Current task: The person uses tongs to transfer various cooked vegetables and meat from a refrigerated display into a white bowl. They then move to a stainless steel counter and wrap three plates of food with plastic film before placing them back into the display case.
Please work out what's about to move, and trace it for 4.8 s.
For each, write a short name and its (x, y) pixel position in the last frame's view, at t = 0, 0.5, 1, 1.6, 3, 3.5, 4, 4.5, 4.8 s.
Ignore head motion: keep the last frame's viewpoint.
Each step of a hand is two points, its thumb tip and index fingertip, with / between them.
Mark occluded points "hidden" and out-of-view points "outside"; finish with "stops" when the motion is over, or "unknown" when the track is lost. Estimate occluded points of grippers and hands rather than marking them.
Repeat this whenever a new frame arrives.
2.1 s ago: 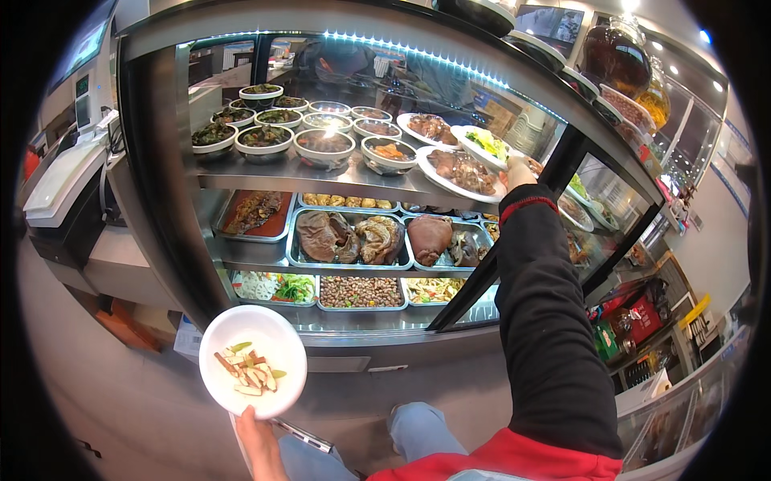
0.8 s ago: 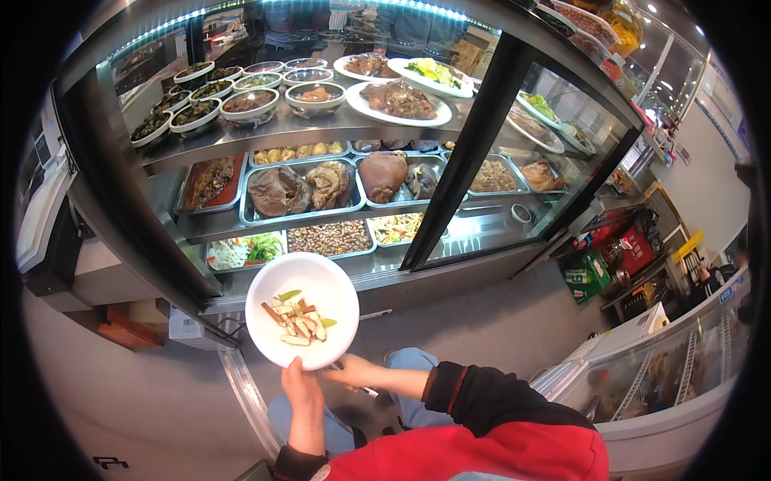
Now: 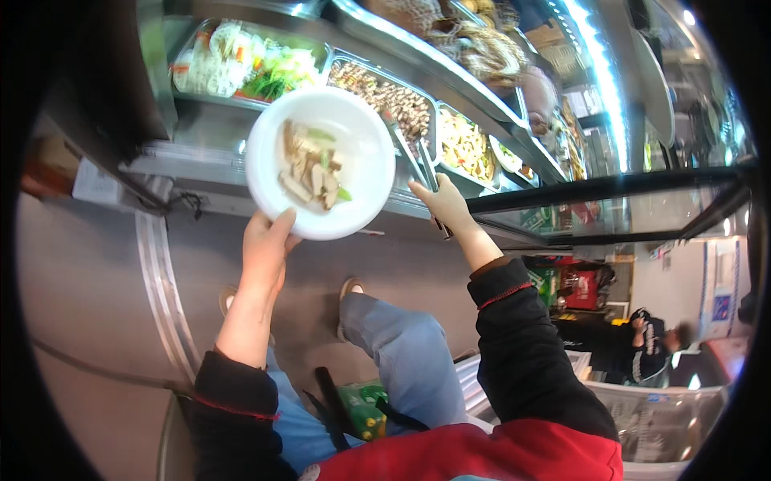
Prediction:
white bowl: (320, 162) (321, 168) (324, 168) (328, 169) (355, 157) (389, 140) (364, 133) stops
metal tongs: (416, 168) (412, 150) (404, 166) (403, 198) (460, 105) (462, 99) (464, 93) (459, 143) (425, 169)
left hand: (290, 210)/(293, 201) (306, 208)/(308, 204) unknown
right hand: (413, 186)/(432, 185) (413, 172)/(419, 176) (427, 218)/(431, 209) (432, 245)/(444, 216) (462, 110)/(474, 119) (444, 103)/(461, 112) (464, 104)/(467, 117) (470, 174)/(464, 190) (443, 214)/(451, 212)

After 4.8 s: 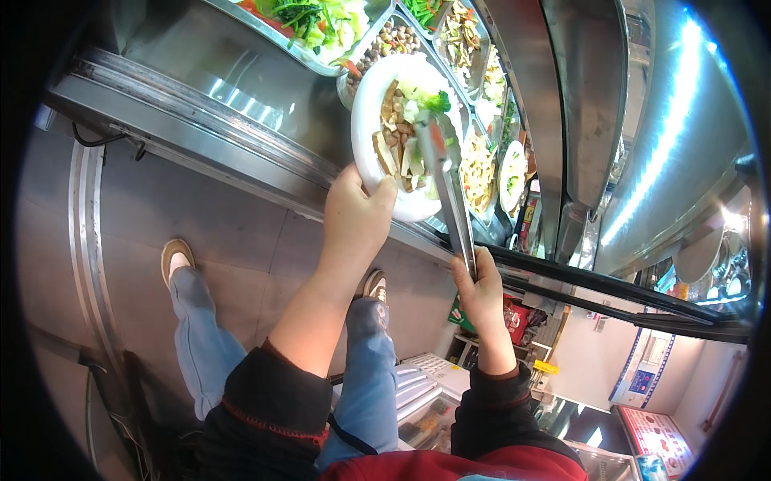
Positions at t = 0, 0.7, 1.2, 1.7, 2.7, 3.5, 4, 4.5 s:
metal tongs: (449, 198) (470, 161) (464, 182) (497, 201) (513, 162) (496, 93) (488, 99) (504, 107)
right hand: (454, 261)/(460, 258) (486, 224)/(493, 224) (485, 252)/(498, 241) (508, 265)/(488, 270) (521, 181)/(500, 188) (491, 106)/(491, 119) (491, 99)/(488, 115) (500, 110)/(493, 120)

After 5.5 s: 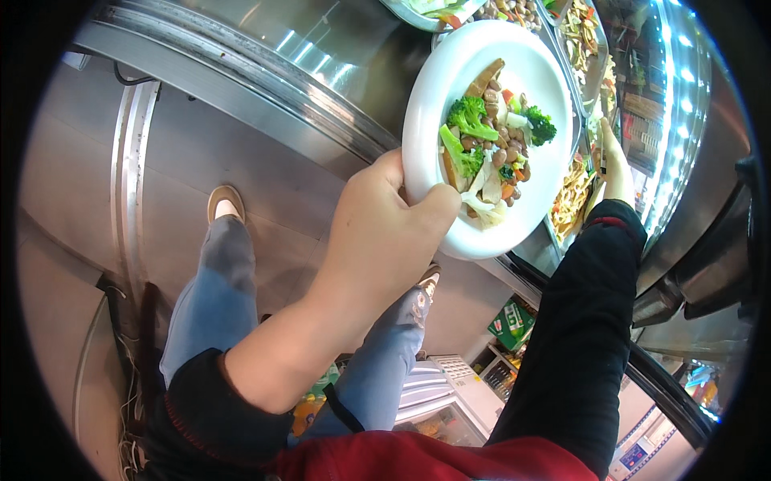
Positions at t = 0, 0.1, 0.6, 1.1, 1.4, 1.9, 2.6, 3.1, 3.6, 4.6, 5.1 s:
white bowl: (488, 138) (485, 138) (490, 142) (489, 135) (488, 129) (495, 135) (500, 132) (505, 129) (500, 124) (503, 136) (503, 133)
metal tongs: (599, 132) (599, 137) (601, 118) (616, 125) (618, 126) (615, 144) (519, 221) (581, 219) (616, 127) (617, 138) (608, 180)
left hand: (447, 192)/(448, 173) (446, 192)/(443, 172) (451, 195)/(448, 181) (456, 184)/(454, 174) (456, 177)/(455, 167) (460, 180)/(456, 168) (456, 172)/(456, 158) (456, 168)/(456, 156) (457, 174)/(453, 162) (456, 186)/(454, 173) (452, 168)/(452, 157)
right hand: (603, 122)/(594, 137) (603, 122)/(595, 137) (606, 130)/(595, 144) (613, 134)/(599, 148) (619, 135)/(605, 143) (626, 150)/(610, 152) (509, 300)/(514, 283) (550, 287)/(547, 280) (617, 132)/(610, 147) (611, 148)/(599, 163) (606, 199)/(590, 203)

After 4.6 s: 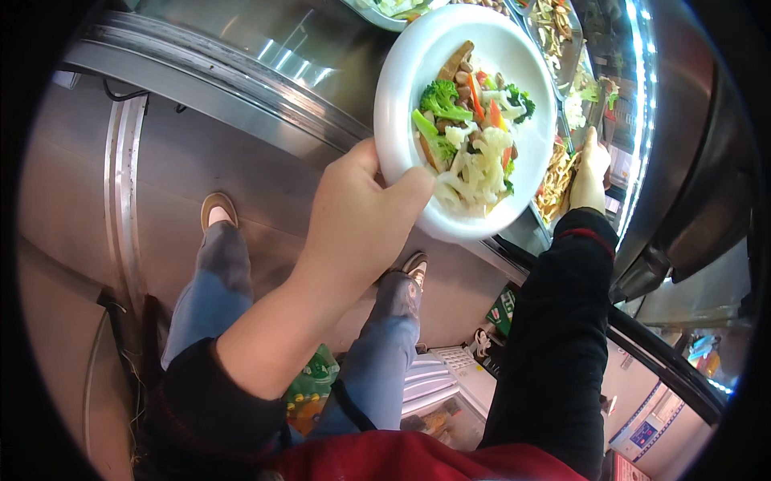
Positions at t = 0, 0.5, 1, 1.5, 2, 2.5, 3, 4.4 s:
white bowl: (465, 123) (468, 121) (468, 133) (468, 128) (454, 135) (478, 151) (485, 182) (497, 363)
metal tongs: (595, 118) (586, 159) (518, 205) (578, 196) (596, 126) (586, 187) (550, 295) (364, 443)
left hand: (422, 173)/(423, 162) (421, 158)/(422, 148) (415, 159)/(422, 151) (422, 157)/(422, 150) (418, 186)/(421, 175) (423, 190)/(429, 176) (396, 194)/(401, 158) (413, 454)/(426, 384)
right hand: (590, 129)/(580, 144) (585, 178)/(570, 183) (512, 280)/(540, 265) (579, 215)/(559, 214) (592, 132)/(587, 144) (578, 141)/(581, 146) (525, 342)/(526, 321) (465, 396)/(444, 371)

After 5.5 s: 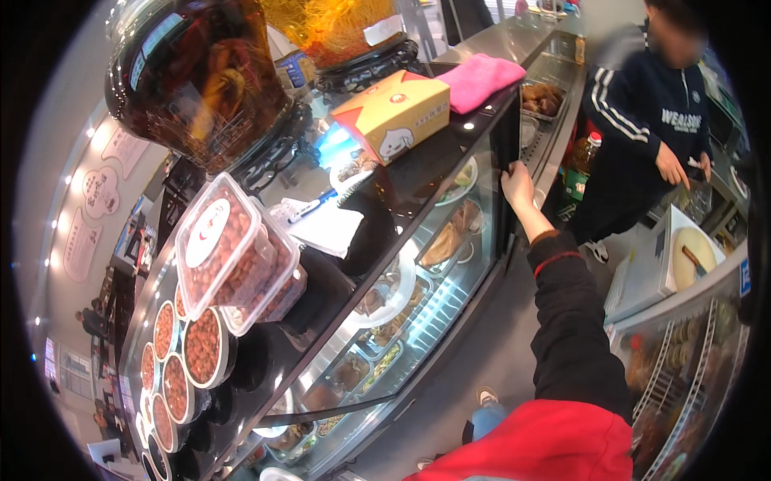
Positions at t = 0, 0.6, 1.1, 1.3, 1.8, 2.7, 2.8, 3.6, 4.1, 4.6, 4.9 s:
white bowl: (279, 475) (306, 479) (320, 477) (336, 475) (395, 439) (459, 345) (462, 345) (445, 370) (433, 381) (422, 394) (423, 391)
metal tongs: hidden outside outside outside outside (450, 388) (450, 388) hidden hidden hidden hidden
black-framed sliding glass door: (404, 301) (367, 346) (300, 399) (290, 392) (279, 432) stops
white plate of green and yellow salad: hidden hidden hidden hidden hidden (390, 310) (390, 310) (390, 310) (390, 310) (413, 316) (427, 320)
left hand: (316, 453)/(318, 442) outside outside outside (368, 462)/(373, 451) (436, 365)/(438, 357) (438, 363)/(440, 356) (419, 386)/(423, 378) (406, 396)/(410, 391) (396, 406)/(400, 404) (395, 403)/(399, 401)
right hand: (504, 171)/(512, 165) (466, 220)/(473, 214) (377, 318)/(386, 308) (354, 347)/(357, 340) (403, 378)/(403, 368) (446, 396)/(451, 384) (445, 395)/(450, 385) (456, 380)/(452, 373) (438, 326)/(437, 325) (381, 311)/(379, 317) (388, 313)/(387, 315)

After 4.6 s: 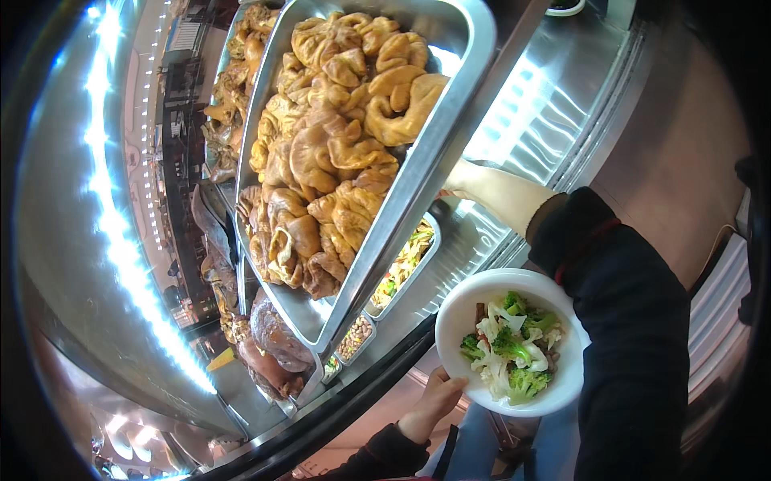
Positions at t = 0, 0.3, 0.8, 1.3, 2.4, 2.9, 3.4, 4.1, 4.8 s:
white bowl: (511, 343) (513, 340) (517, 347) (524, 355) (485, 366) (546, 316) (535, 310) (485, 318) (501, 310)
metal tongs: hidden hidden (492, 431) (489, 423) (492, 440) (537, 413) (575, 248) (413, 200) hidden
white plate of green and yellow salad: (494, 192) (535, 198) (589, 208) (748, 298) hidden (160, 231) hidden hidden hidden
left hand: (461, 378)/(470, 365) (459, 377)/(468, 359) (467, 387)/(477, 369) (472, 392)/(483, 377) (454, 405)/(463, 384) (497, 381)/(504, 354) (494, 352)/(501, 328) (457, 351)/(463, 334) (477, 343)/(483, 329)
right hand: (403, 163)/(402, 176) (420, 166)/(421, 171) (633, 214)/(625, 214) unknown

